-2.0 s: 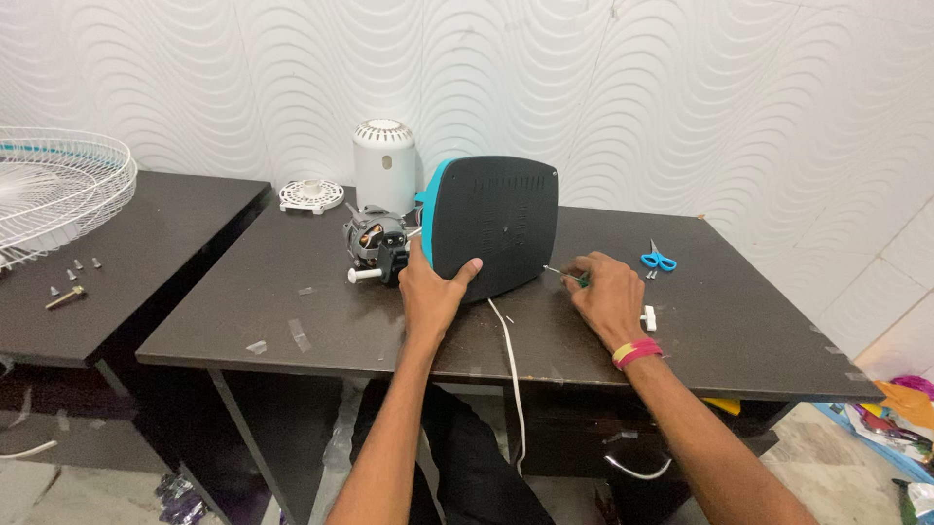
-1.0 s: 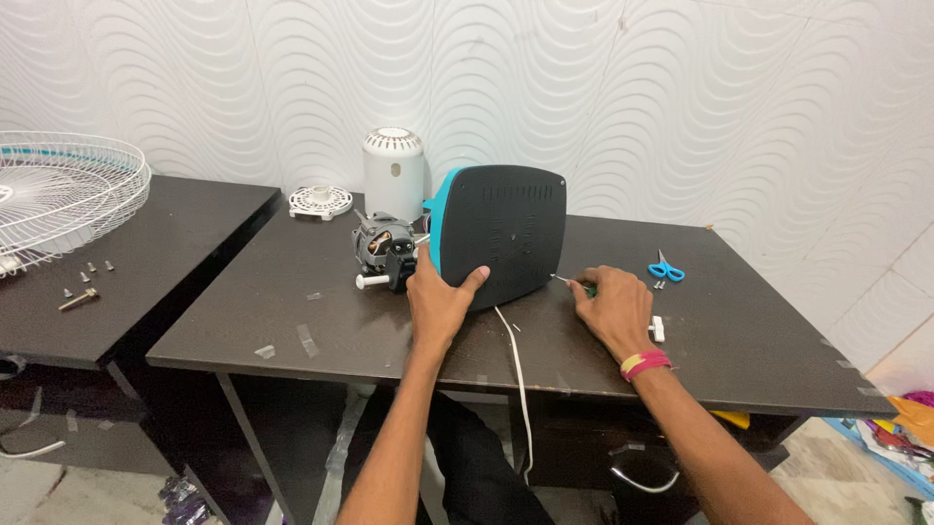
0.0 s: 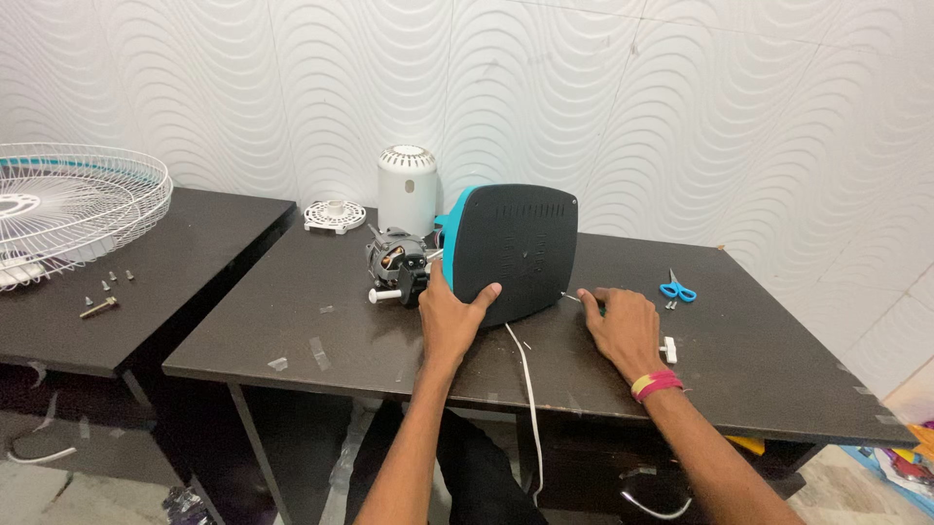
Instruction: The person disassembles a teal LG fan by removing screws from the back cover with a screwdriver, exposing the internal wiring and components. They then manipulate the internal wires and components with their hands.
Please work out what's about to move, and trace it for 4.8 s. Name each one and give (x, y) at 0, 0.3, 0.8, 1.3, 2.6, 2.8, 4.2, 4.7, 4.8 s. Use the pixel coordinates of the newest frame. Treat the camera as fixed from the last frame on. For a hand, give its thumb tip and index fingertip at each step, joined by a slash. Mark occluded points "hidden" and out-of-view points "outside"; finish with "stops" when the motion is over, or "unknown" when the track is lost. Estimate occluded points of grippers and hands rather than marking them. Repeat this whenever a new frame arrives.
black vented base cover: (515, 254) (514, 255) (514, 254) (516, 256) (488, 258) stops
teal fan body with motor: (450, 239) (449, 241) (450, 241) (451, 242) (413, 247) stops
left hand: (497, 287)/(459, 261) (499, 288)/(458, 262) (498, 289)/(459, 263) (500, 290)/(450, 262) (555, 225)/(523, 197) stops

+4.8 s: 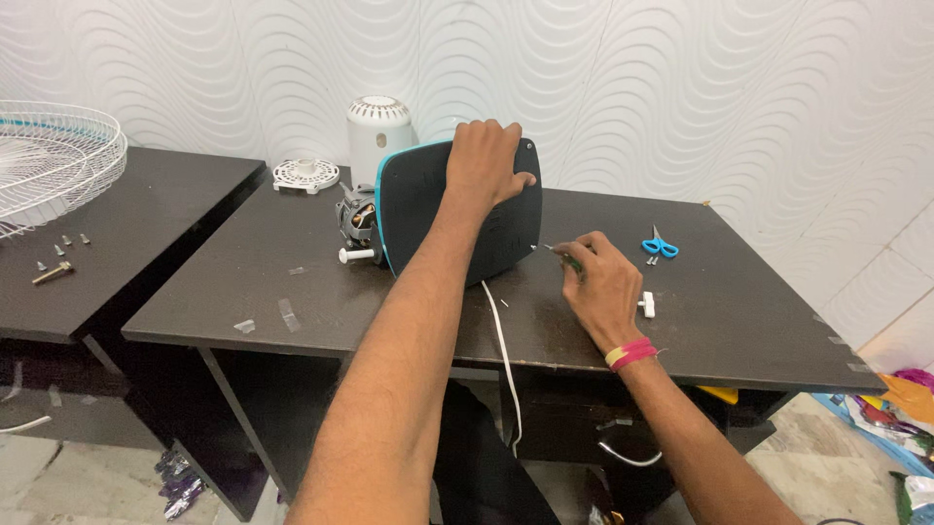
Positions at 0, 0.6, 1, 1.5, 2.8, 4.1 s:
green-handled screwdriver: (565, 257) (556, 238) (539, 247) (621, 240) (703, 250) (723, 249)
small silver screw: (534, 246) (530, 244) hidden hidden (669, 263) (657, 261)
right hand: (565, 261)/(559, 251) (533, 237)/(548, 249) (531, 252)/(537, 248) (596, 258)/(604, 256) (672, 261)/(672, 252) (715, 240)/(694, 256)

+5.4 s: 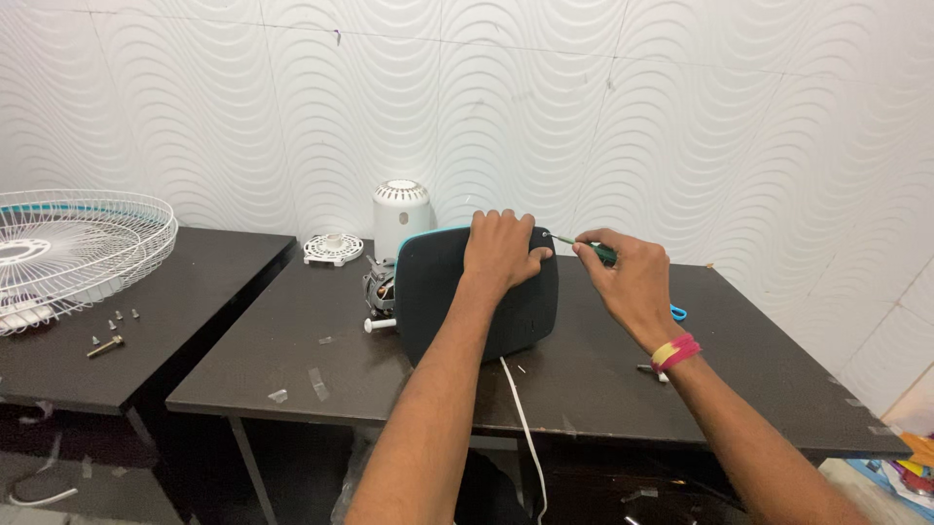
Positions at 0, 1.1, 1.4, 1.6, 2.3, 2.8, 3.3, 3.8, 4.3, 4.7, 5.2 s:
green-handled screwdriver: (590, 248) (578, 244) stops
right hand: (579, 246)/(582, 243) (578, 248)/(568, 245) (577, 247)/(573, 242) (576, 246)/(572, 243) (567, 241)/(566, 241) (570, 251)/(562, 235) (570, 254)/(573, 247) (566, 243)/(574, 238) (565, 244)/(565, 231) (568, 243)/(567, 240) (562, 239)/(573, 236)

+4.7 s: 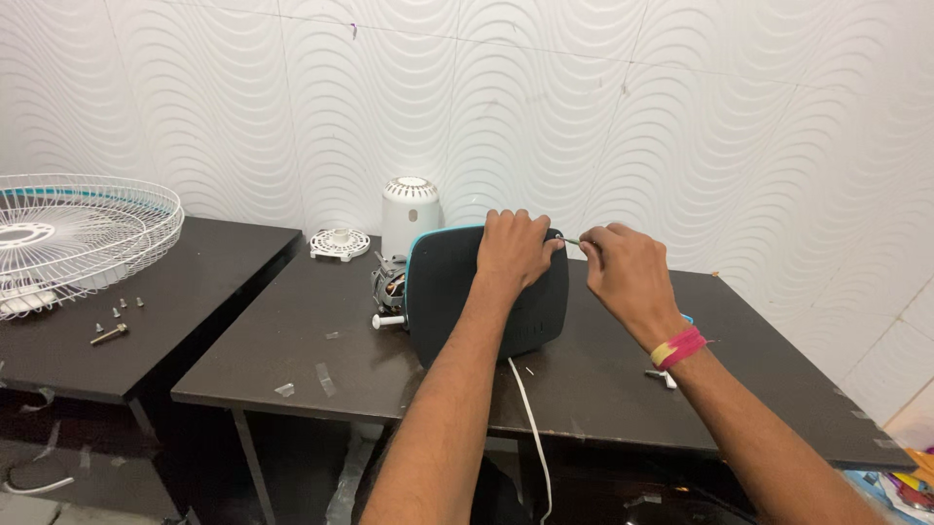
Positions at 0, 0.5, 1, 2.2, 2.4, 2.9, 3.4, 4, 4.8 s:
green-handled screwdriver: (587, 245) (590, 249) (586, 245) (587, 240) (591, 242) (596, 246) (594, 242) (595, 248) (612, 259)
right hand: (586, 247)/(584, 245) (580, 244)/(590, 240) (590, 247)/(582, 234) (595, 233)/(602, 234) (593, 241)/(595, 230) (586, 234)/(601, 229) (592, 243)/(594, 229) (600, 252)/(596, 238) (596, 238)/(588, 254)

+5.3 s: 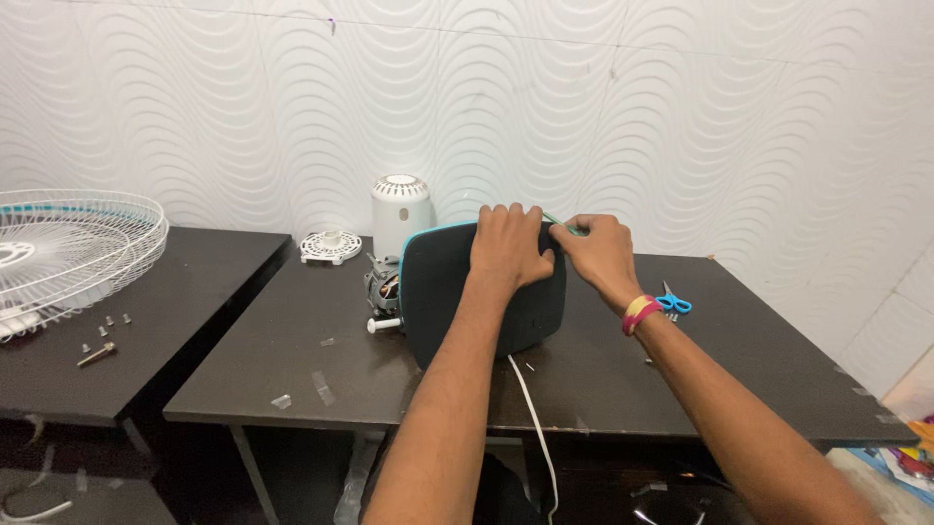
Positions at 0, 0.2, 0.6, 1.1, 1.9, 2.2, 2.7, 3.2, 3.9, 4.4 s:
green-handled screwdriver: (569, 227) (570, 230) (677, 222) (738, 288) (699, 302) (717, 294) (702, 309) (704, 304) (695, 306) (696, 306)
teal fan body with motor: (401, 273) (403, 269) (404, 262) (401, 260) stops
small silver screw: (552, 229) (553, 233) hidden hidden (686, 308) (691, 317) (689, 317) (695, 313) (684, 314) (683, 315)
right hand: (554, 228)/(562, 239) (557, 230)/(564, 237) (666, 234)/(672, 227) (722, 295)/(727, 295) (684, 308)/(692, 306) (704, 298)/(700, 307) (695, 324)/(695, 315) (701, 313)/(699, 309) (684, 315)/(685, 312) (683, 317)/(698, 299)

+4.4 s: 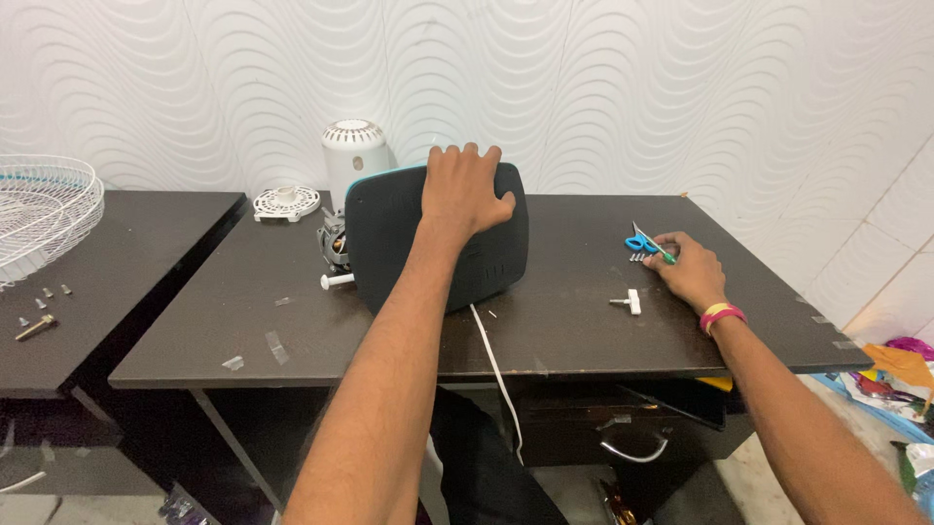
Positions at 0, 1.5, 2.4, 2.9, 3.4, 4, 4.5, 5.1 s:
green-handled screwdriver: (660, 249) (569, 220) (546, 211) (553, 235) (547, 239) (670, 221) (671, 173) (570, 239)
black vented base cover: (438, 239) (435, 246) (442, 243) (446, 245) (463, 244) (550, 214) (603, 178) (547, 230)
teal fan body with motor: (347, 209) (346, 213) (408, 171) (409, 174) (424, 177) (423, 230) (438, 230) (437, 228)
left hand: (502, 200)/(482, 179) (502, 204)/(479, 177) (394, 255)/(340, 237) (398, 260)/(345, 232) (422, 264)/(351, 224) (447, 274)/(400, 216) (431, 263)/(392, 217) (406, 256)/(363, 217)
right hand: (647, 262)/(661, 243) (545, 210)/(538, 210) (529, 205)/(530, 213) (535, 227)/(537, 239) (530, 231)/(543, 239) (636, 204)/(651, 193) (670, 176)/(672, 165) (581, 247)/(567, 227)

